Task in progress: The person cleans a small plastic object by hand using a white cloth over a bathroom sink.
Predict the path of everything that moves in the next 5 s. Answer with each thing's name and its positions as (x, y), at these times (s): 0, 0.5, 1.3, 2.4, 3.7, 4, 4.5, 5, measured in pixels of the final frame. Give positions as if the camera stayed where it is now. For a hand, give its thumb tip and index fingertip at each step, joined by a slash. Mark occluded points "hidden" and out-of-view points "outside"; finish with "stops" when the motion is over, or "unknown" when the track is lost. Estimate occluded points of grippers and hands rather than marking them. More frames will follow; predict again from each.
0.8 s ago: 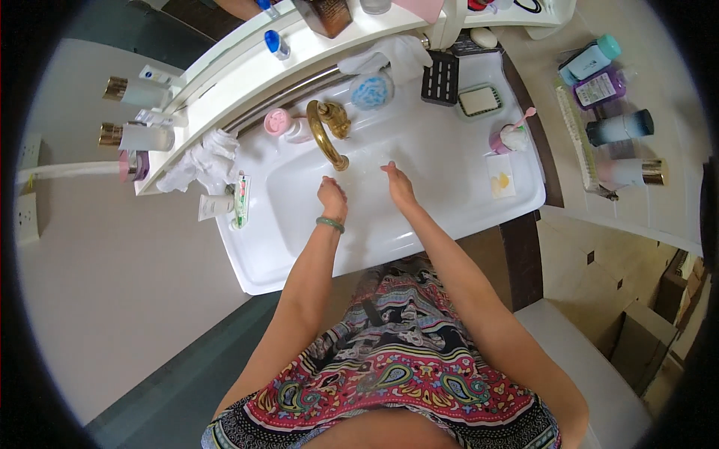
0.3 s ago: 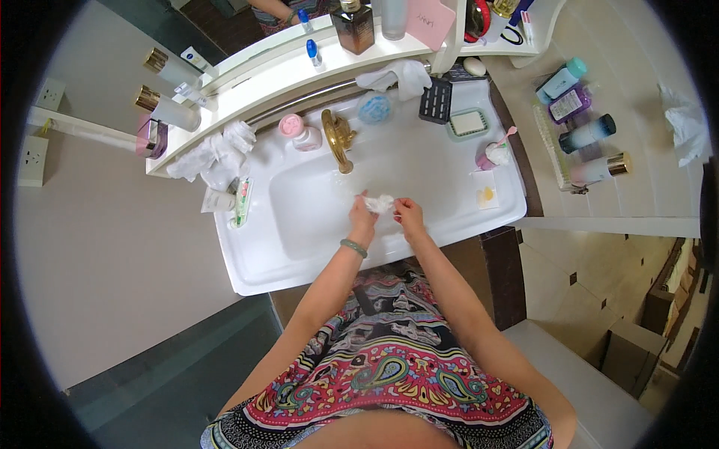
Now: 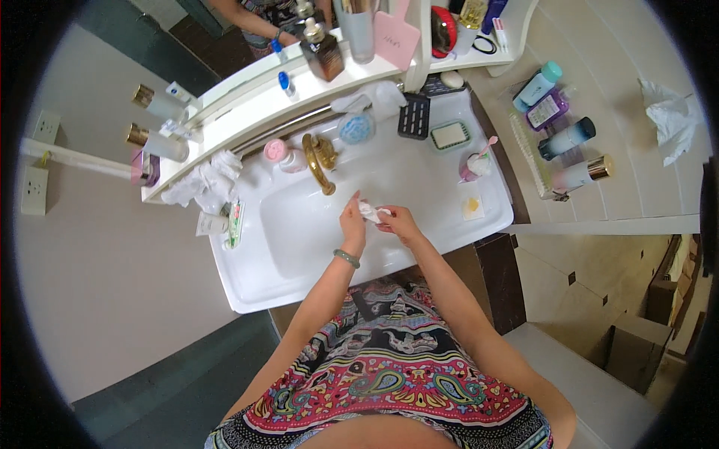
small white cloth: (371, 211) (382, 199) hidden hidden (428, 125) (416, 145) (420, 173) (447, 186)
left hand: (353, 199)/(360, 193) (371, 190)/(384, 191) (396, 127)/(415, 124) (394, 124)/(409, 124) (391, 125)/(391, 124) (391, 121)/(402, 129) (386, 127)/(392, 128) (438, 202)/(442, 203)
right hand: (384, 208)/(380, 207) (390, 195)/(386, 195) (398, 130)/(411, 113) (400, 120)/(413, 107) (441, 111)/(418, 105) (431, 125)/(408, 124) (424, 158)/(422, 176) (478, 213)/(486, 205)

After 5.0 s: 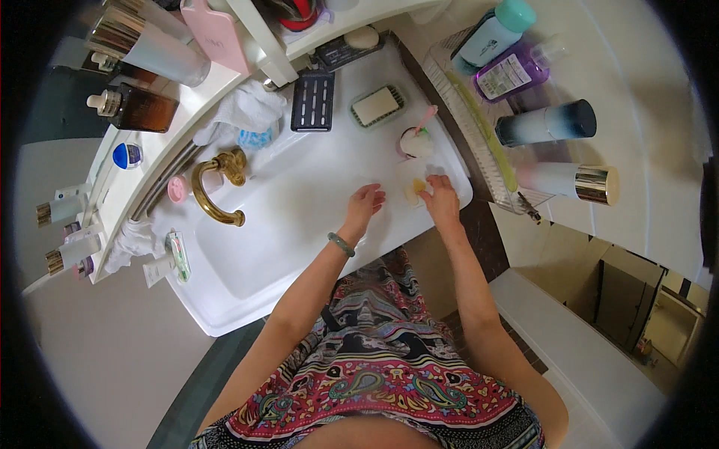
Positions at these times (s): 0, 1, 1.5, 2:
small white cloth: (377, 173) (438, 185) (390, 198) (329, 216)
white rectangular plastic tray: (412, 183) (379, 185) (328, 212) (284, 216)
left hand: (372, 188)/(380, 186) (368, 186)/(368, 187) (332, 194)/(343, 186) (295, 198)/(310, 193)
right hand: (425, 192)/(433, 180) (422, 191)/(430, 181) (353, 193)/(349, 171) (339, 218)/(329, 204)

